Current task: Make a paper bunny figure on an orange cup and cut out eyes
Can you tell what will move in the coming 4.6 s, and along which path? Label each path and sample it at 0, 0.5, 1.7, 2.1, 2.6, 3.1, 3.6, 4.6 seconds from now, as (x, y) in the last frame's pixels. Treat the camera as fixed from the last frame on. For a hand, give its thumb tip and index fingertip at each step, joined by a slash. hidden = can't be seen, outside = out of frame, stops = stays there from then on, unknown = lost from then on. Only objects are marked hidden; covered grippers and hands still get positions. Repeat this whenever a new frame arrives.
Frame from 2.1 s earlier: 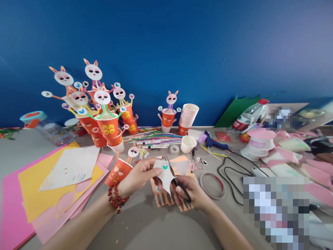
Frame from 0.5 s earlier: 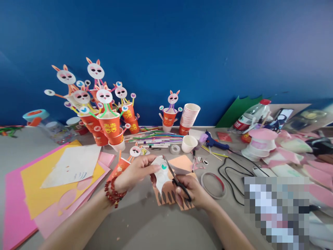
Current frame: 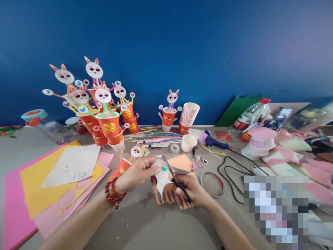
white paper piece with teal heart: (164, 169) (164, 169) (162, 169) (161, 169) (166, 161) (166, 164) (165, 165) (163, 166)
left hand: (165, 168)/(165, 173) (163, 168)/(163, 173) (162, 166)/(160, 170) (160, 165)/(160, 168) (164, 162)/(163, 167) (164, 162)/(159, 170) (163, 162)/(160, 170) (161, 160)/(157, 165)

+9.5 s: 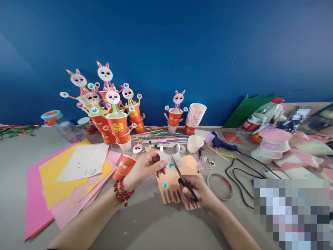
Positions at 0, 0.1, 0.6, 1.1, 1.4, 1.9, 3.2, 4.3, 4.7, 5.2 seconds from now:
left hand: (168, 160)/(164, 166) (167, 160)/(164, 167) (166, 161)/(162, 172) (167, 162)/(162, 171) (167, 162)/(160, 171) (168, 161)/(161, 170) (166, 157)/(165, 164) (172, 165)/(166, 175) (171, 167)/(166, 175) (169, 167)/(166, 174)

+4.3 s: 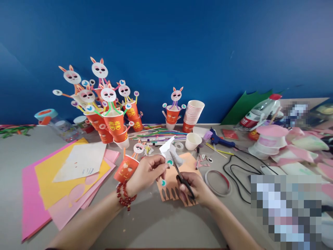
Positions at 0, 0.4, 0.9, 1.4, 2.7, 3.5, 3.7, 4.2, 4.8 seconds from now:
white paper offcut: (169, 147) (166, 145) (167, 146) (175, 159) stops
left hand: (170, 163)/(164, 173) (169, 165)/(163, 173) (167, 165)/(163, 172) (167, 165)/(163, 171) (165, 164)/(163, 170) (164, 163)/(163, 169) (164, 163)/(163, 168) (163, 162)/(162, 167) (165, 165)/(164, 171)

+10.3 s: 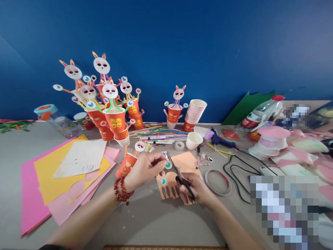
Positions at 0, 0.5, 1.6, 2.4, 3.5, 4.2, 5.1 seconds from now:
black-handled scissors: (180, 178) (180, 178) (179, 178) (184, 167) (152, 203) (152, 203) (172, 192)
white paper piece with teal heart: (169, 165) (168, 165) (168, 165) (162, 154) (153, 187) (156, 198) (161, 196)
white paper offcut: (181, 165) (181, 165) (181, 165) (181, 165) (154, 159) (175, 164) (179, 161)
left hand: (166, 162)/(166, 168) (165, 163)/(166, 168) (165, 163)/(165, 168) (161, 151)/(161, 158) (149, 182)/(148, 190) (154, 192)/(154, 201) (158, 192)/(157, 200)
right hand: (178, 187)/(182, 191) (177, 187)/(181, 191) (177, 187)/(181, 191) (180, 170)/(180, 170) (163, 162)/(165, 158) (187, 166)/(185, 167) (178, 198)/(175, 184)

